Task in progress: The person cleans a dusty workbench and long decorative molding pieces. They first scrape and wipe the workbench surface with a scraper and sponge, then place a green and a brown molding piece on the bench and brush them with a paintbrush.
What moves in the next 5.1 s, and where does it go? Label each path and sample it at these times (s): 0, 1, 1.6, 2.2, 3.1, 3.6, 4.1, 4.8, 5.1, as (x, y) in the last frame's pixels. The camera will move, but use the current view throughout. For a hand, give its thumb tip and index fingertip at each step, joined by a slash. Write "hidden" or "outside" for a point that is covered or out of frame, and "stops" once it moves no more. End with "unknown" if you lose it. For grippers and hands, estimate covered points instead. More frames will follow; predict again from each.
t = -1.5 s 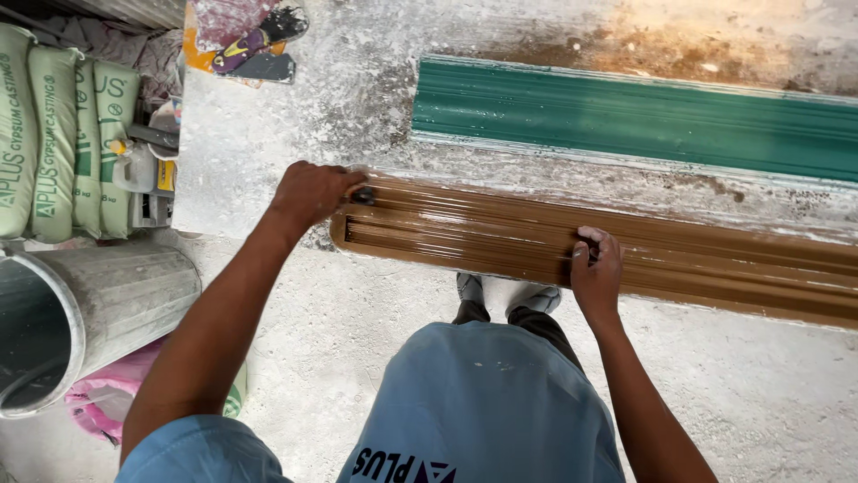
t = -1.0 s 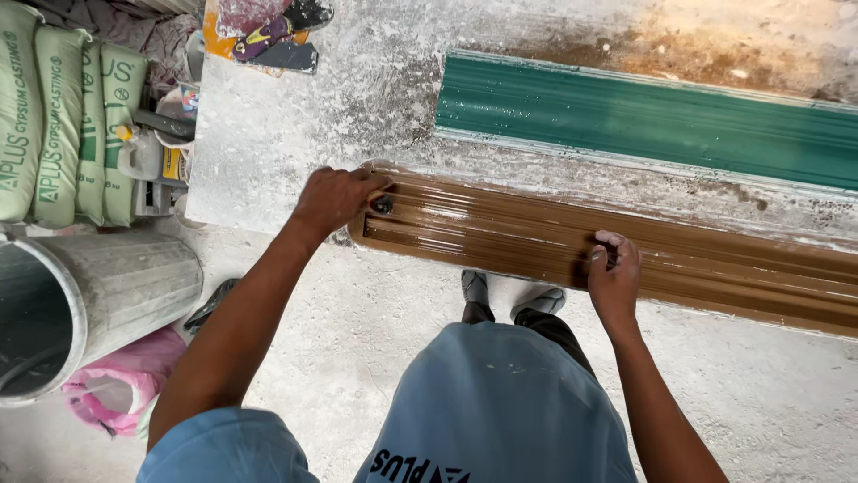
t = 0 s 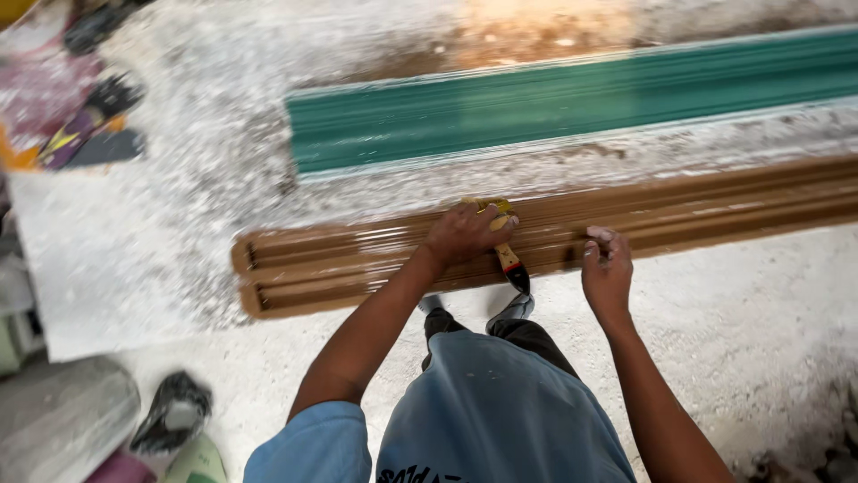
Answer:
paintbrush with yellow sponge: (503, 244) (833, 178) outside outside outside outside outside outside (829, 149)
left hand: (497, 229)/(515, 220) (819, 176)/outside outside outside outside outside outside outside (835, 158)/(835, 128)
right hand: (592, 241)/(592, 230) outside outside outside outside outside outside outside outside

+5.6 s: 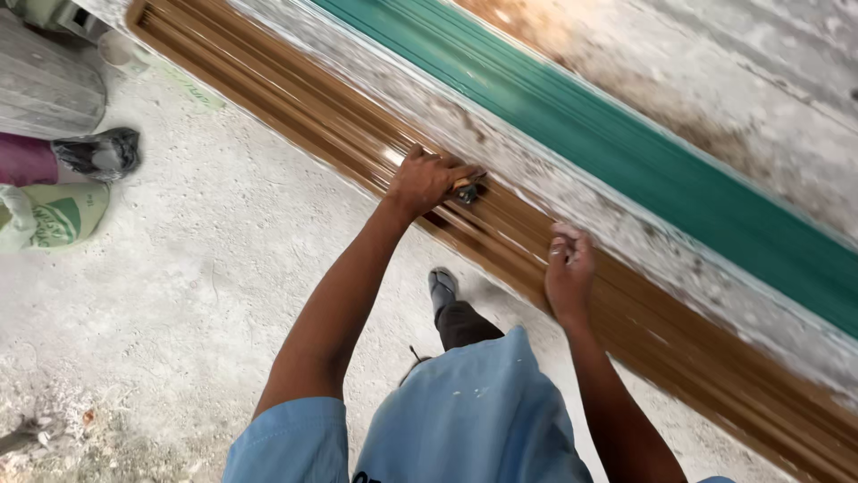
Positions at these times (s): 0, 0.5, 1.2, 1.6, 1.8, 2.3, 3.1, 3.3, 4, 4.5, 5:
paintbrush with yellow sponge: (463, 186) (293, 90) outside outside (152, 43) outside outside outside (505, 116) (639, 192) (789, 276)
left hand: (463, 192)/(483, 170) (289, 88)/(313, 62) (172, 2)/outside (156, 8)/outside (157, 37)/(168, 27) outside outside outside (482, 116)/(513, 113) (626, 197)/(634, 185) (771, 286)/(780, 274)
right hand: (557, 243)/(555, 234) (432, 139)/(430, 130) (341, 72)/(345, 66) (342, 75)/(345, 69) (334, 66)/(337, 60) (352, 83)/(361, 78) (488, 162)/(519, 178) (488, 159)/(516, 175) (458, 144)/(487, 150) (567, 215)/(578, 215) (680, 303)/(692, 296)

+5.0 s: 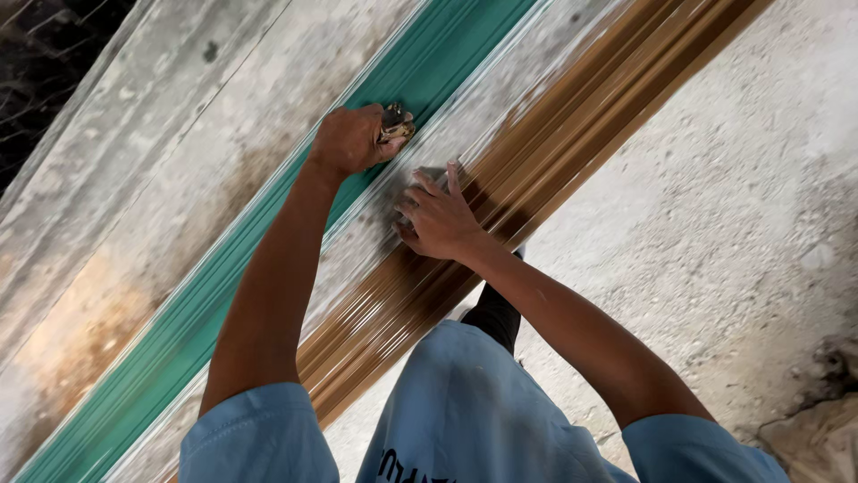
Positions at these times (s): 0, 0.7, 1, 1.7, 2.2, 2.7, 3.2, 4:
paintbrush with yellow sponge: (393, 126) outside outside outside outside outside (428, 36) (217, 270)
left hand: (400, 146)/(392, 130) outside outside outside outside outside (439, 43)/(428, 15) (228, 284)/(213, 268)
right hand: (403, 236)/(406, 210) outside outside outside outside outside (563, 94)/(562, 67) (354, 318)/(349, 296)

